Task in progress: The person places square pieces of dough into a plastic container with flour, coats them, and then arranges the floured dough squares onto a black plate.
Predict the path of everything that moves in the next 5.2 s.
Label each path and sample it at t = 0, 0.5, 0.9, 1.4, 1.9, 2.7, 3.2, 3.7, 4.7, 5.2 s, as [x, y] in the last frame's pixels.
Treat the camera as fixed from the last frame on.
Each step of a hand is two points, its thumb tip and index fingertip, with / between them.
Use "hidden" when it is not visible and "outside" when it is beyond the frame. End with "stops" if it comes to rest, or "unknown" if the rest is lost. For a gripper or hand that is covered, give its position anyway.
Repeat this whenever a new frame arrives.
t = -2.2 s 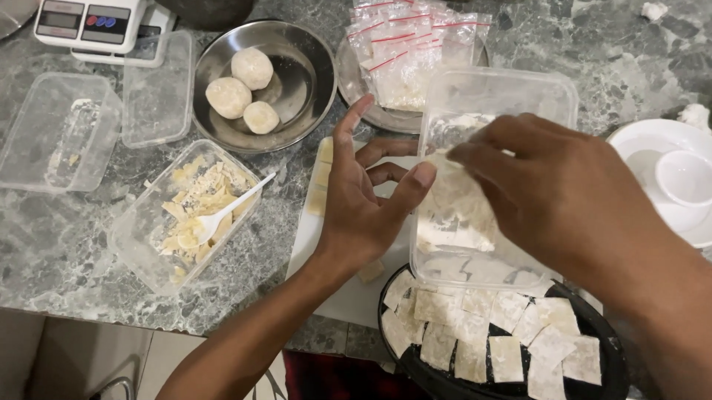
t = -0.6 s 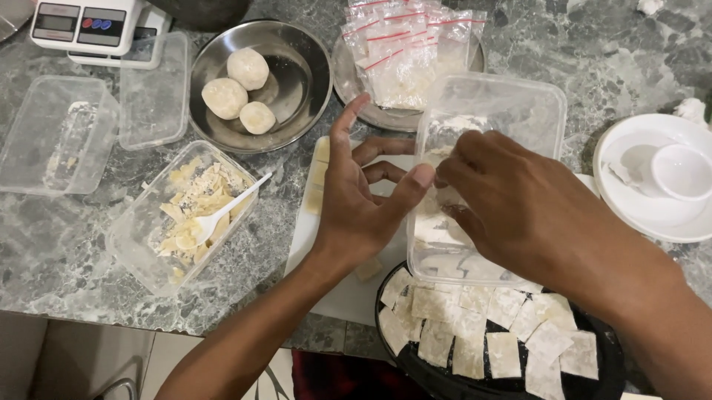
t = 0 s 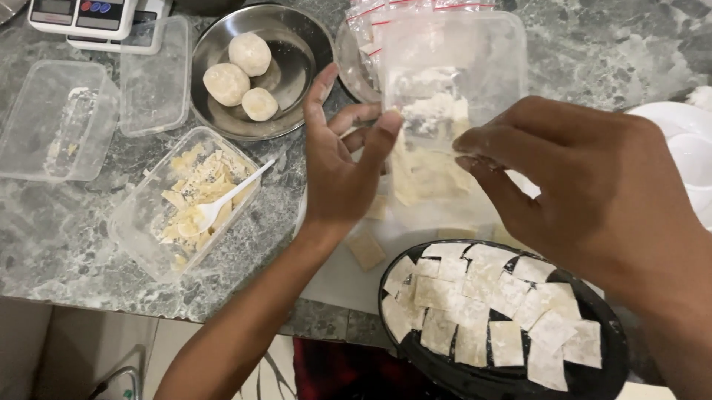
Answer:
clear plastic container of flour: [454, 120] [436, 113] [441, 129] [439, 125] [371, 79] [395, 77] [455, 109] [481, 132] [483, 155] [491, 164]
square piece of dough: [458, 158] [529, 218] [552, 327] [506, 316] stops
square piece of dough: [376, 208] [376, 208] [376, 208] [376, 208] [376, 208] [468, 162] [460, 146] [423, 188] [430, 176] [427, 171]
left hand: [392, 120]/[337, 70] [384, 113]/[329, 67] [384, 115]/[330, 66] [378, 112]/[325, 60] [267, 76]/[222, 38] [318, 81]/[266, 40] [389, 129]/[321, 60] [410, 135]/[347, 70] [409, 143]/[360, 82] [418, 151]/[370, 85]
right hand: [469, 160]/[469, 147] [543, 224]/[556, 214] [560, 330]/[552, 312] [527, 303]/[501, 268] [420, 200]/[409, 184] [477, 167]/[470, 160] [459, 151]/[453, 142] [433, 201]/[427, 194] [439, 196]/[429, 182] [429, 190]/[427, 177]

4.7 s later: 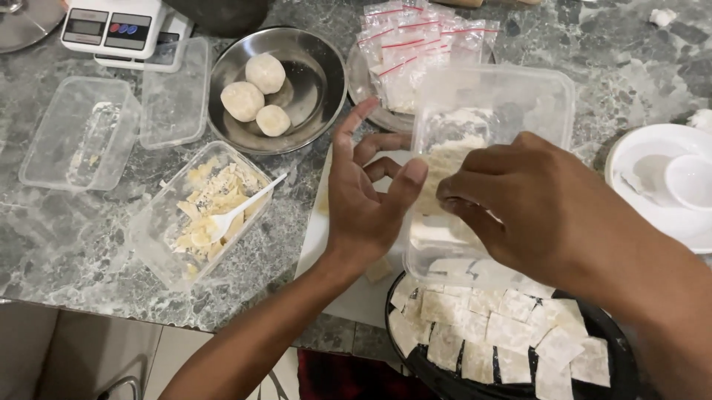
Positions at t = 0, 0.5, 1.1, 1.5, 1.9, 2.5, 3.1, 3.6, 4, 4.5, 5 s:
clear plastic container of flour: [489, 176] [497, 185] stops
square piece of dough: [438, 194] [436, 190] [444, 192] [442, 197] [457, 175] [452, 188] [448, 200] [444, 201] [445, 198] [445, 200] [452, 194]
left hand: [419, 164]/[371, 104] [428, 172]/[381, 107] [424, 169]/[375, 106] [423, 166]/[375, 106] [426, 166]/[379, 108] [436, 173]/[382, 108] [436, 171]/[385, 107] stops
right hand: [446, 214]/[437, 200] [436, 208]/[435, 195] [451, 208]/[450, 178] [456, 207]/[464, 197] [465, 156]/[470, 158] [454, 202]/[454, 171] [455, 217]/[462, 193] [450, 216]/[443, 187] [451, 205]/[454, 190] [449, 209]/[436, 186] [459, 192]/[443, 170]

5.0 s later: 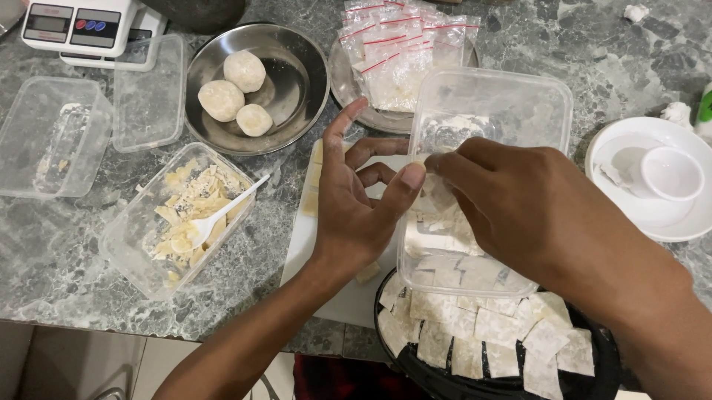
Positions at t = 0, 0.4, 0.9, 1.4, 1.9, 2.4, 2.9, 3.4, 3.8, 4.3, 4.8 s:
clear plastic container of flour: [485, 181] [486, 181] [486, 181] [482, 180] [480, 179] [478, 177] [473, 171] [469, 178] [474, 177] [480, 182] [480, 179]
square piece of dough: [438, 191] [436, 192] [454, 169] [462, 171] [466, 163] [461, 159] [448, 165] [454, 160] [454, 161] [436, 190] [442, 184]
left hand: [416, 168]/[364, 103] [415, 166]/[363, 102] [416, 167]/[363, 104] [414, 165]/[365, 106] [413, 164]/[363, 103] [412, 163]/[359, 100] [405, 156]/[355, 99] [407, 161]/[357, 105] [409, 161]/[360, 104] [419, 163]/[367, 105] [417, 162]/[369, 104]
right hand: [445, 189]/[429, 168] [446, 197]/[439, 176] [461, 165]/[453, 150] [472, 154]/[447, 151] [457, 154]/[459, 143] [461, 168]/[450, 140] [452, 171]/[439, 145] [470, 170]/[458, 165] [457, 160]/[446, 149] [440, 203]/[434, 189] [446, 199]/[444, 170]

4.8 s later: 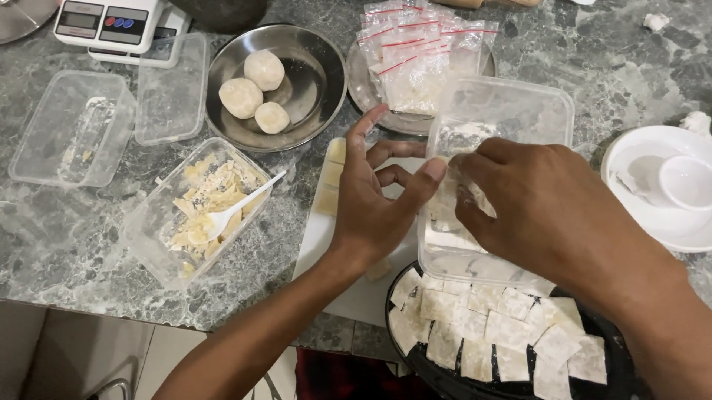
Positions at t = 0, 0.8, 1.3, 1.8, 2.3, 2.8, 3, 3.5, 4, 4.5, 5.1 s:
clear plastic container of flour: [496, 182] [489, 174] [489, 174] [491, 175] [481, 153] [458, 128] [446, 121] [454, 125] [447, 120] [371, 81] [378, 83]
square piece of dough: [456, 187] [492, 153] [484, 146] [478, 148] [498, 131] [460, 274] [437, 275] [437, 283] [429, 278] stops
left hand: [435, 163]/[387, 105] [429, 157]/[380, 104] [430, 156]/[381, 103] [433, 160]/[384, 104] [415, 149]/[365, 100] [390, 132]/[344, 90] [382, 127]/[332, 85] [388, 130]/[340, 87] [380, 125]/[329, 83] [281, 91]/[240, 60] [296, 92]/[248, 60]
right hand: [460, 201]/[459, 173] [471, 161]/[480, 154] [477, 152]/[479, 160] [468, 148]/[494, 184] [492, 126]/[498, 109] [475, 287]/[466, 273] [456, 283]/[446, 264] [447, 292]/[446, 280] [449, 267]/[444, 261] [385, 182]/[375, 150] [401, 151]/[400, 138]

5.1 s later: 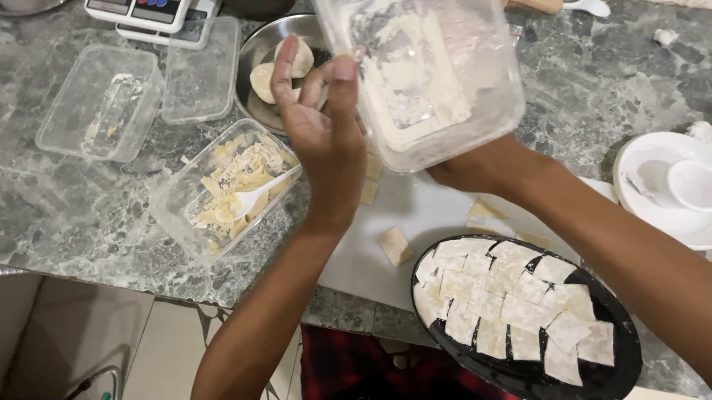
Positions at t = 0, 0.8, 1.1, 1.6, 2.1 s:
clear plastic container of flour: [423, 69] [424, 66] [462, 81] [498, 112] [514, 125]
square piece of dough: hidden hidden [545, 105] [465, 127] [465, 128]
left hand: [350, 71]/[295, 40] [353, 73]/[305, 41] [393, 95]/[338, 50] [435, 115]/[379, 61] [444, 119]/[392, 65]
right hand: [427, 140]/[425, 129] [438, 137]/[435, 139] [567, 101]/[549, 124] [481, 128]/[476, 116] [468, 120]/[470, 116]

